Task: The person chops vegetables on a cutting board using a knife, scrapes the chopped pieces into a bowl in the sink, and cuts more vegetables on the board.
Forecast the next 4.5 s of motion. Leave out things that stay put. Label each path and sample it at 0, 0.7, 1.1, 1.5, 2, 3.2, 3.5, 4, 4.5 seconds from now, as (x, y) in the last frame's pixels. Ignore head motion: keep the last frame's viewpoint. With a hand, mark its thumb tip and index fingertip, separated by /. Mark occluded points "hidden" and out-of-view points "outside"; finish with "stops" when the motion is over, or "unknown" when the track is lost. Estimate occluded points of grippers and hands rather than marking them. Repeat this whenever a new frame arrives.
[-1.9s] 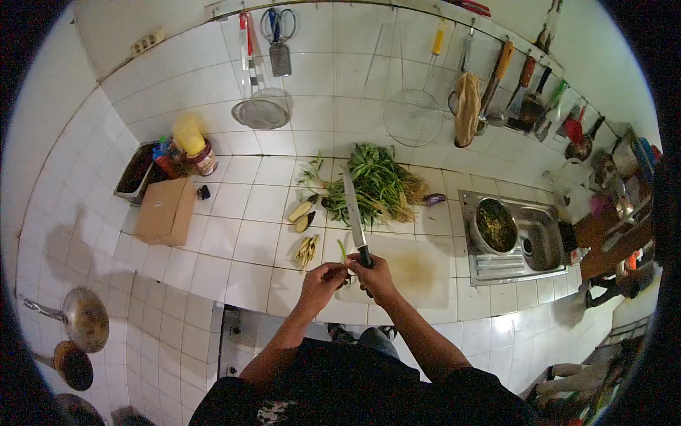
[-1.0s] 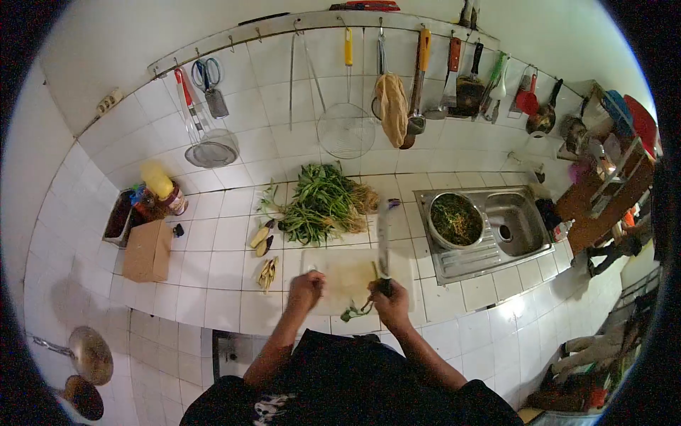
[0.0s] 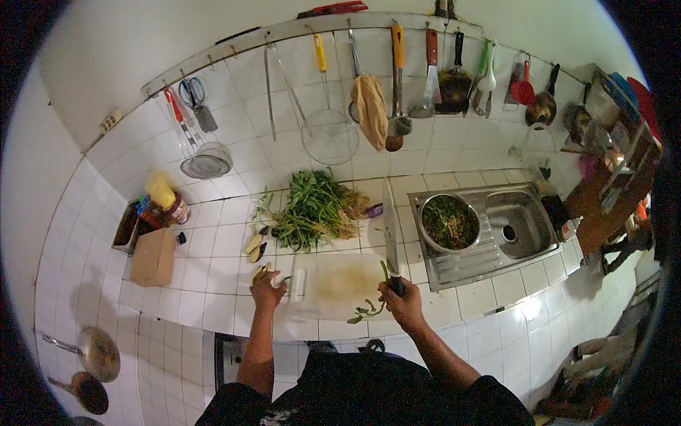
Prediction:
large kitchen knife with dark handle: (390, 239) (391, 249) (345, 294) (373, 248) (344, 257) (313, 280) (318, 280) (320, 277) (323, 273)
green water spinach stalk: (382, 297) (378, 292) (345, 313) (362, 287) (346, 296) (283, 279) (288, 274) (293, 270) (294, 269)
left hand: (280, 282)/(275, 273) (366, 317)/(366, 312) (319, 297)/(321, 293) (304, 287)/(300, 274) (332, 300)/(336, 296) (284, 269)/(293, 271) (292, 268)/(296, 267) (297, 270)/(297, 265) (299, 264)/(303, 262)
right hand: (379, 287)/(381, 288) (375, 287)/(375, 293) (348, 322)/(347, 319) (358, 289)/(360, 296) (342, 299)/(343, 305) (324, 321)/(324, 341) (331, 323)/(330, 341) (334, 322)/(333, 341) (339, 319)/(338, 335)

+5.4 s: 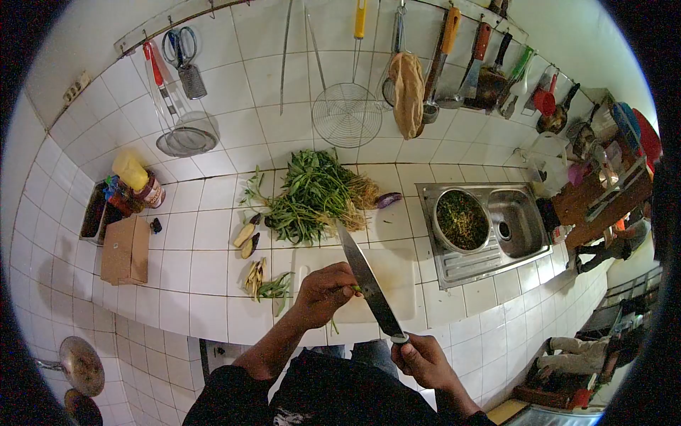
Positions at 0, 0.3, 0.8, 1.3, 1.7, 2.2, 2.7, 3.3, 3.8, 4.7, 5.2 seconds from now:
large kitchen knife with dark handle: (371, 291) (368, 292) (361, 295) (367, 294) (378, 294) (399, 296) (399, 291) (391, 288) (377, 289) (400, 259) (405, 265)
green water spinach stalk: (347, 296) (345, 296) (336, 294) (345, 289) (361, 290) (392, 291) (391, 283) (391, 286) (393, 293) (348, 288) (365, 283)
left hand: (356, 290)/(360, 288) (355, 290)/(357, 287) (358, 291)/(349, 288) (353, 284)/(352, 289) (365, 284)/(365, 293) (393, 292)/(392, 297) (389, 282)/(392, 280) (387, 281)/(383, 291) (391, 289)/(387, 294) (350, 293)/(341, 267) (368, 288)/(366, 283)
right hand: (402, 345)/(396, 359) (399, 344)/(392, 358) (388, 339)/(386, 356) (393, 334)/(391, 353) (409, 327)/(405, 346) (429, 328)/(428, 344) (425, 321)/(425, 338) (420, 318)/(418, 336) (406, 317)/(404, 337) (415, 288)/(411, 305) (421, 294)/(416, 311)

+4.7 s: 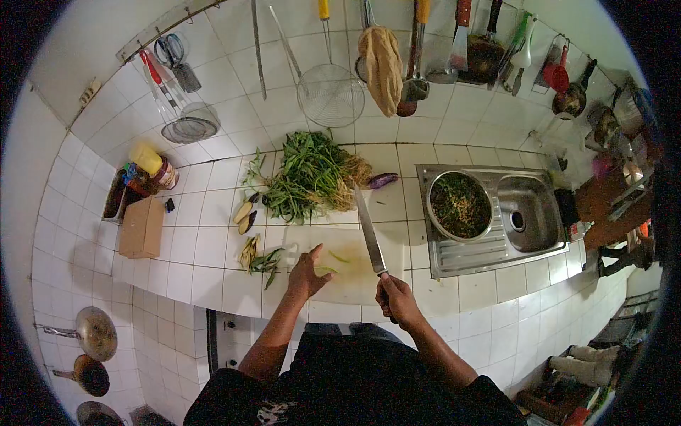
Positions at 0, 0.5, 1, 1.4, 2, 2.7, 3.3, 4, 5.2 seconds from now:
large kitchen knife with dark handle: (371, 241) (376, 247) (362, 263) (343, 290) (338, 290) (355, 304) (384, 294) (374, 280) (380, 277)
left hand: (329, 272)/(321, 246) (336, 268)/(336, 263) (332, 280)/(331, 266) (317, 278)/(317, 271) (310, 273)/(310, 265) (334, 260)/(337, 256) (337, 271)/(343, 261) (347, 270)/(347, 263) (353, 264)/(355, 259)
right hand: (385, 273)/(380, 291) (390, 280)/(385, 298) (375, 292)/(375, 308) (351, 312)/(360, 322) (343, 310)/(349, 314) (368, 315)/(368, 321) (388, 313)/(384, 323) (384, 304)/(384, 318) (381, 305)/(378, 319)

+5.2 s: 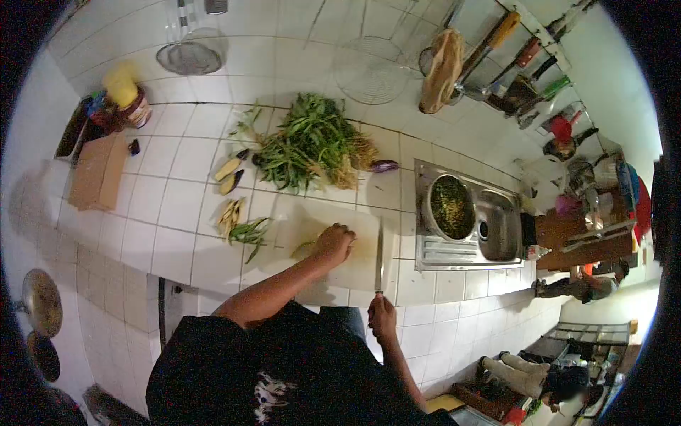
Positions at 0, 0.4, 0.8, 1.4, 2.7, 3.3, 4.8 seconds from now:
large kitchen knife with dark handle: (380, 264) (367, 268) (375, 261) (366, 266) (365, 269) (364, 270) (356, 270)
right hand: (379, 292)/(373, 306) (371, 298)/(368, 310) (376, 292)/(373, 306) (371, 293)/(372, 305) (369, 294)/(370, 304) (366, 295)/(367, 303) (361, 296)/(362, 303)

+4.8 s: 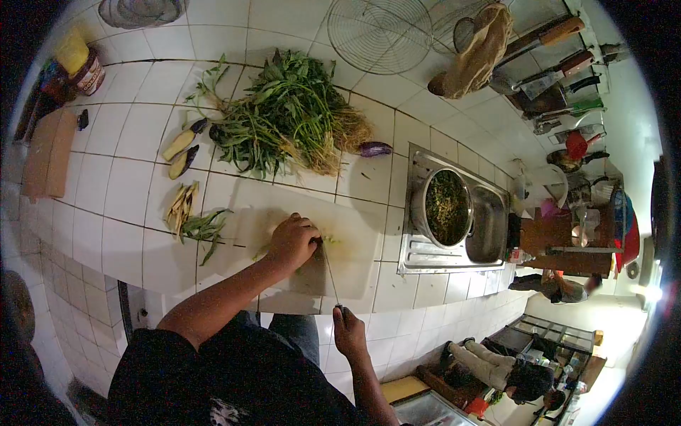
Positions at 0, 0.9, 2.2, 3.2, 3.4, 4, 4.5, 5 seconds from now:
large kitchen knife with dark handle: (331, 276) (327, 274) (324, 271) (333, 277) (339, 277) (330, 286) stops
left hand: (313, 243)/(315, 236) (308, 243)/(309, 237) (305, 246)/(302, 237) (306, 274)/(309, 259) (308, 270)/(313, 256) (310, 261)/(315, 253) (308, 260)/(312, 252) (305, 262)/(308, 254)

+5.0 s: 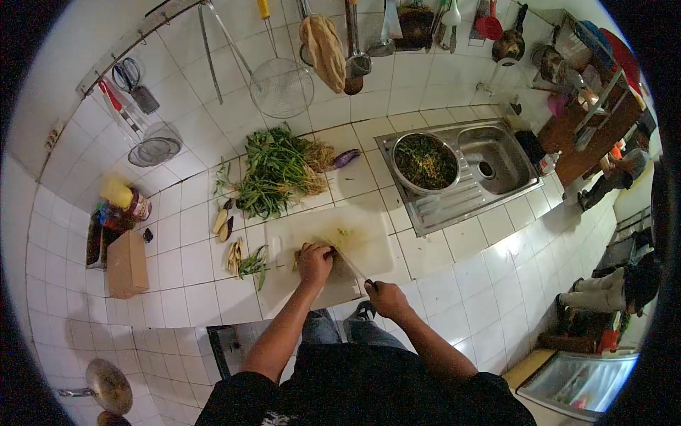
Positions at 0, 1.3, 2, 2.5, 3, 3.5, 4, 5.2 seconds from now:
green water spinach stalk: (298, 260) (295, 263) (290, 263) (288, 264) (286, 263) (285, 263) (286, 262) (311, 245)
left hand: (329, 257)/(328, 250) (327, 261)/(326, 255) (324, 264)/(323, 257) (323, 267)/(322, 260) (323, 266)/(321, 260) (321, 267)/(319, 262) (322, 267)/(320, 261) (310, 249)/(309, 247)
right hand: (367, 284)/(375, 293) (362, 289)/(371, 297) (362, 287)/(371, 296) (362, 290)/(373, 299) (362, 293)/(370, 301) (361, 296)/(369, 303) (358, 291)/(368, 300) (358, 276)/(370, 284)

